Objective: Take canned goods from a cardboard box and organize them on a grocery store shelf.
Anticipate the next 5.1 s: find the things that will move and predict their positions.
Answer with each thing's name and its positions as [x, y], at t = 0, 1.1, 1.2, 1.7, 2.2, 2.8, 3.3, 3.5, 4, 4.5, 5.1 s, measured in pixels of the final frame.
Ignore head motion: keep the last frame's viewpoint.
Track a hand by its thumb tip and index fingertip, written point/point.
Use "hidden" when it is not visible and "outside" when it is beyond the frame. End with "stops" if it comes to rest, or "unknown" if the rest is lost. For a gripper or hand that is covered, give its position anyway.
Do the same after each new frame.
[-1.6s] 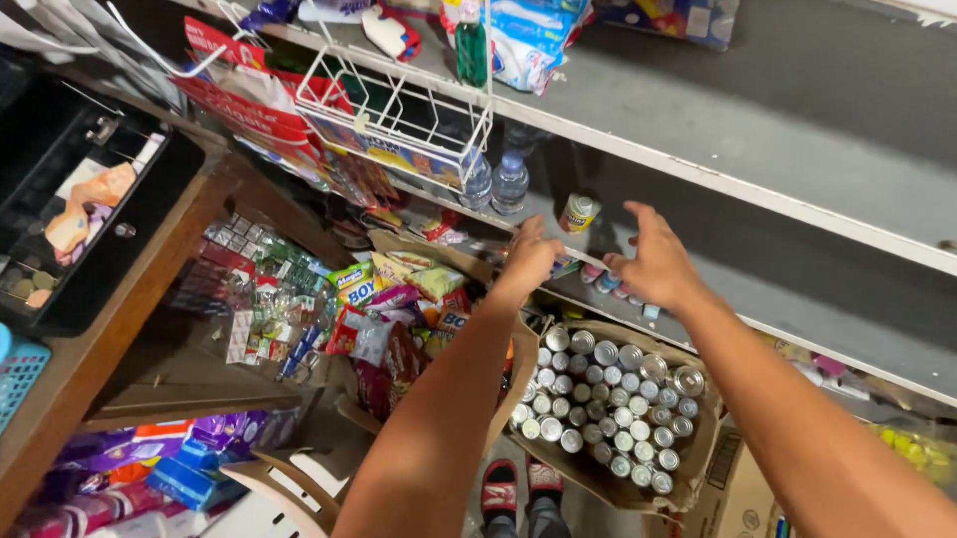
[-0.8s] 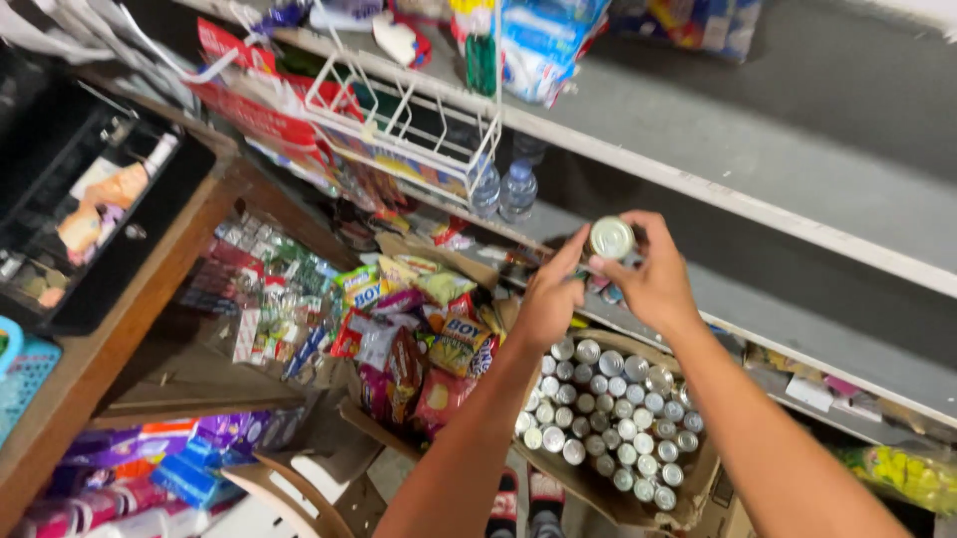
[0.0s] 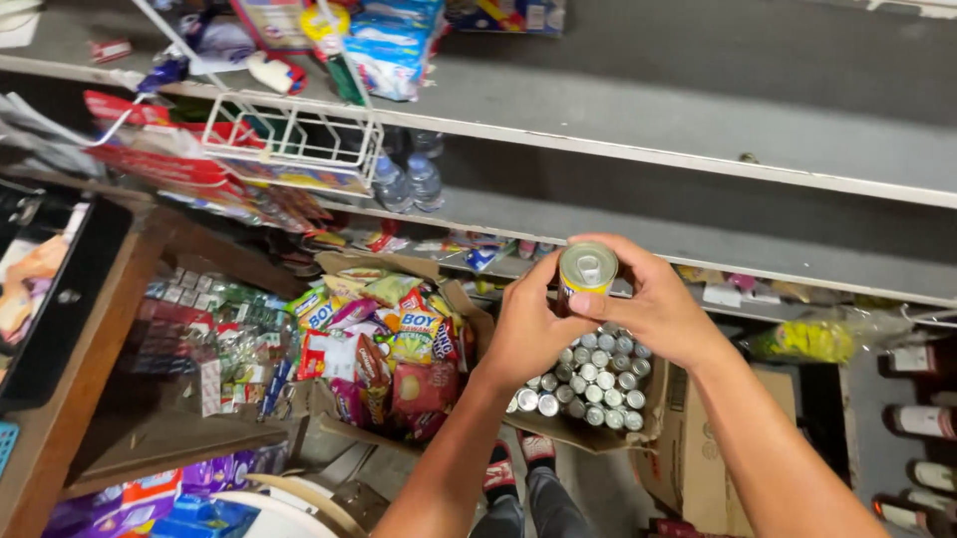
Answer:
yellow Argentina can: [586, 276] [809, 335] [825, 342] [847, 359] [786, 373] [741, 383] [672, 383] [616, 399] [525, 447] [565, 435] [643, 419]
left hand: [600, 315]/[584, 256] [787, 379]/[775, 321] [803, 384]/[786, 328] [869, 352]/[828, 339] [729, 338]/[733, 368] [677, 346]/[672, 362] [617, 375]/[620, 347] [592, 397]/[587, 354] [508, 399]/[536, 404] [563, 438]/[552, 395] [639, 455]/[622, 412]
right hand: [576, 300]/[574, 245] [791, 356]/[778, 314] [806, 364]/[789, 321] [837, 327]/[799, 334] [784, 369]/[746, 344] [720, 387]/[692, 337] [645, 380]/[643, 337] [620, 363]/[602, 347] [562, 403]/[544, 399] [588, 420]/[572, 412] [639, 433]/[632, 416]

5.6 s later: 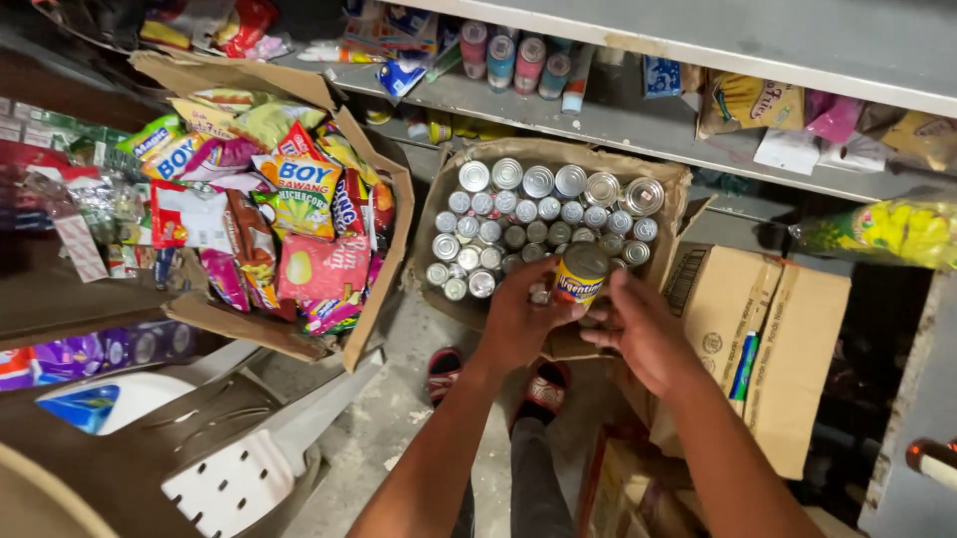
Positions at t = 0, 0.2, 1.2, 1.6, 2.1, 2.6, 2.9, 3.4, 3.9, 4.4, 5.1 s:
yellow Argentina can: [577, 278] [576, 270] [500, 224] [486, 188] [487, 196] stops
left hand: [581, 314]/[566, 264] [584, 298]/[566, 251] [498, 253]/[484, 215] [477, 199]/[481, 185] [494, 218]/[500, 211] [509, 246]/[517, 219] [551, 278]/[564, 256] unknown
right hand: [617, 279]/[594, 273] [606, 273]/[587, 261] [494, 230]/[490, 216] [473, 201]/[470, 187] [487, 206]/[494, 186] [506, 247]/[509, 213] [551, 278]/[549, 243] unknown

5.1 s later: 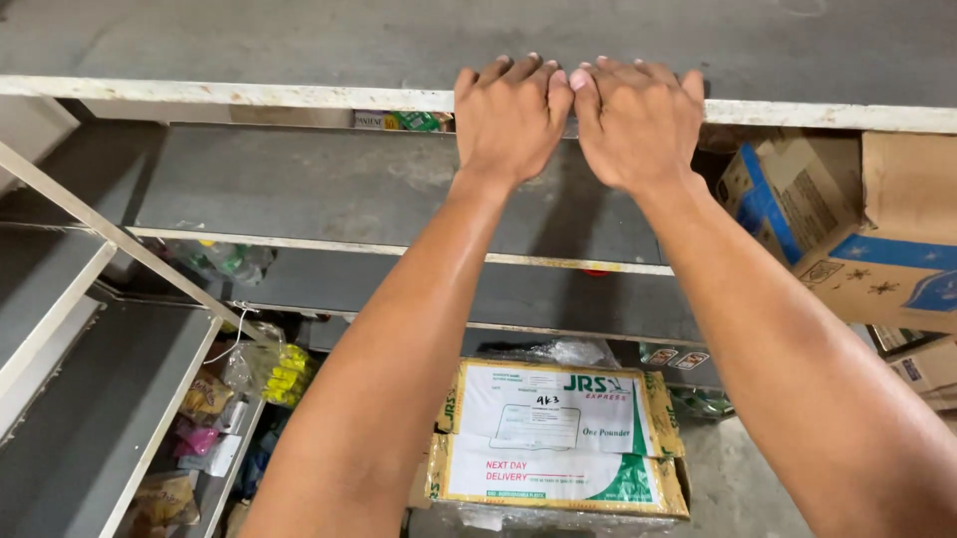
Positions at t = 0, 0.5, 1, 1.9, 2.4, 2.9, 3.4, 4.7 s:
left hand: [558, 83]/[549, 77] [562, 93]/[556, 83] [508, 207]/[505, 172] outside outside outside unknown
right hand: [583, 85]/[587, 80] [600, 99]/[597, 98] [580, 144]/[594, 109] outside outside outside outside unknown

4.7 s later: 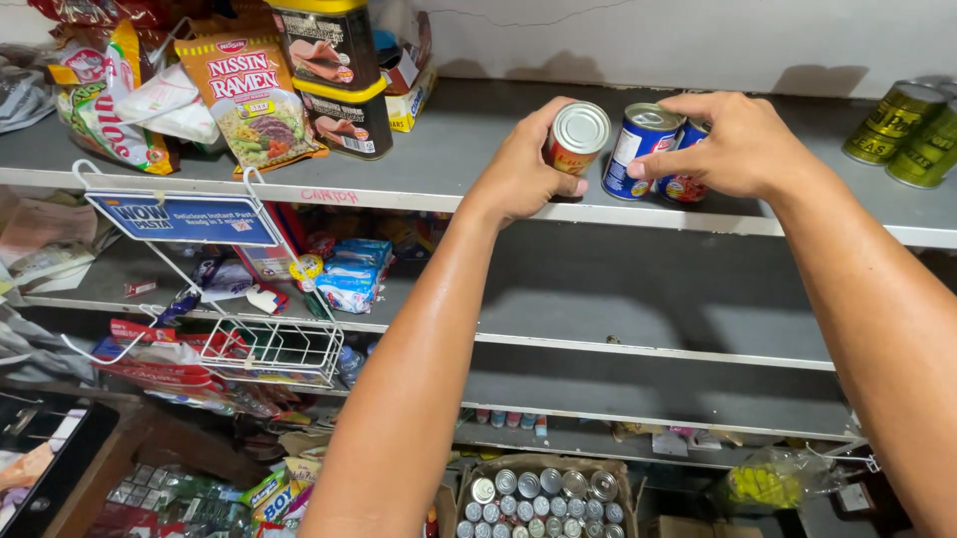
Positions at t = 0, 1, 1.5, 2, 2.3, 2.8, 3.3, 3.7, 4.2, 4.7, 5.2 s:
red and orange can: [574, 140] [576, 169] [567, 207] [557, 250] [550, 278] [572, 404] [553, 472] [550, 513] [551, 526] [546, 528] [544, 521]
blue corned beef can: [640, 151] [629, 167] [622, 199] [650, 275] [661, 381] [643, 408] [627, 467] [608, 513] [582, 529] [572, 528] [567, 526]
left hand: [591, 188]/[591, 122] [601, 192]/[590, 154] [603, 191]/[594, 192] unknown
right hand: [641, 175]/[670, 109] [617, 202]/[646, 146] [615, 226]/[627, 185] [635, 300]/[665, 261] [640, 391]/[672, 363] [623, 421]/[637, 385] [611, 483]/[624, 451] [596, 530]/[606, 501] outside/[577, 514] outside/[571, 515] [562, 537]/[570, 513]

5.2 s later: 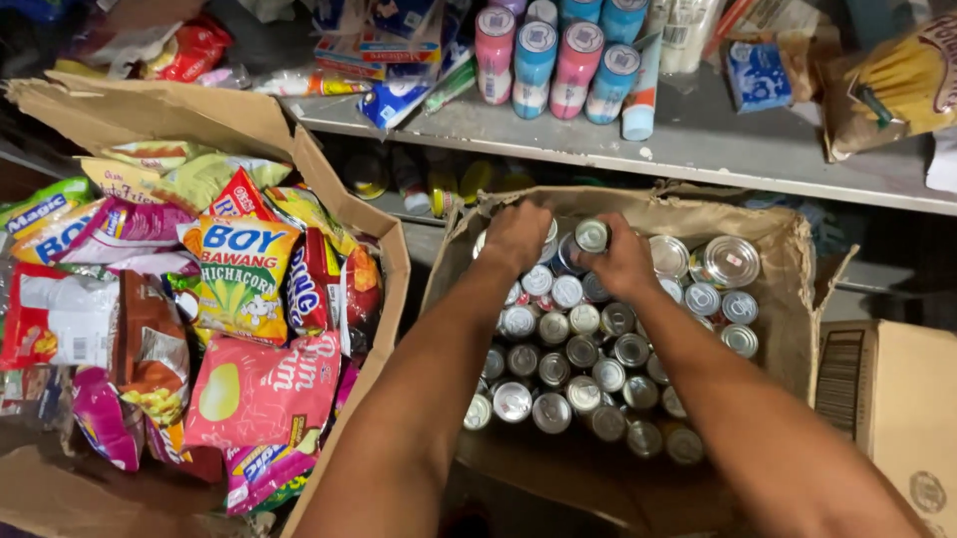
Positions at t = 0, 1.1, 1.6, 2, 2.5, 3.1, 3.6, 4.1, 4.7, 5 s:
left hand: [534, 232]/[543, 219] [776, 83]/[752, 64] unknown
right hand: [571, 260]/[596, 225] outside unknown

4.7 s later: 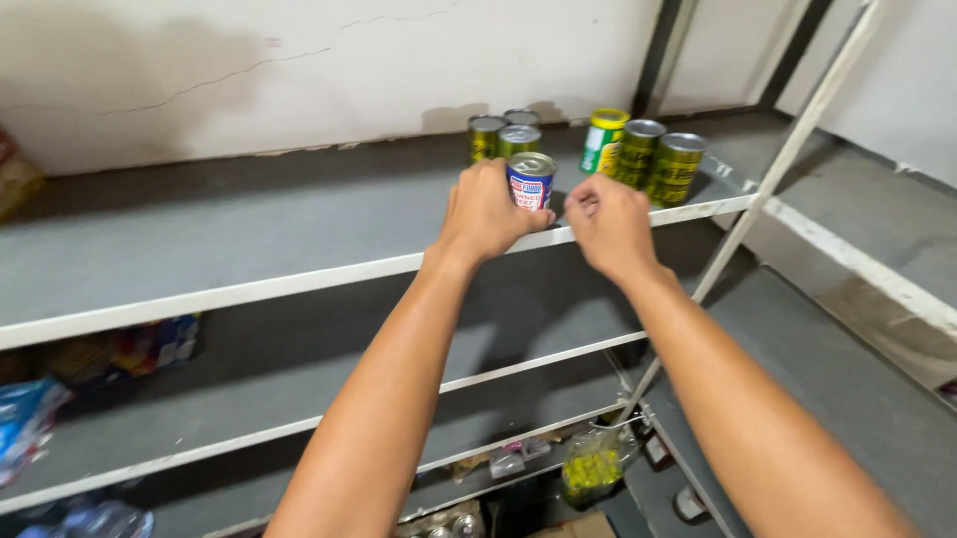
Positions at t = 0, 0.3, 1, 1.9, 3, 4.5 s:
blue corned beef can: [531, 184] [539, 194] [535, 185] [531, 167] [344, 364] outside
green can with yellow lid: [603, 140] [603, 140] [599, 147] [582, 172] [374, 372] outside
left hand: [549, 215]/[508, 183] [564, 227]/[525, 200] [562, 211]/[512, 194] [556, 179]/[516, 180] [366, 360]/[362, 338] outside
right hand: [573, 198]/[580, 197] [572, 206]/[580, 202] [583, 145]/[615, 99] [563, 161]/[592, 133] [384, 329]/[383, 322] outside

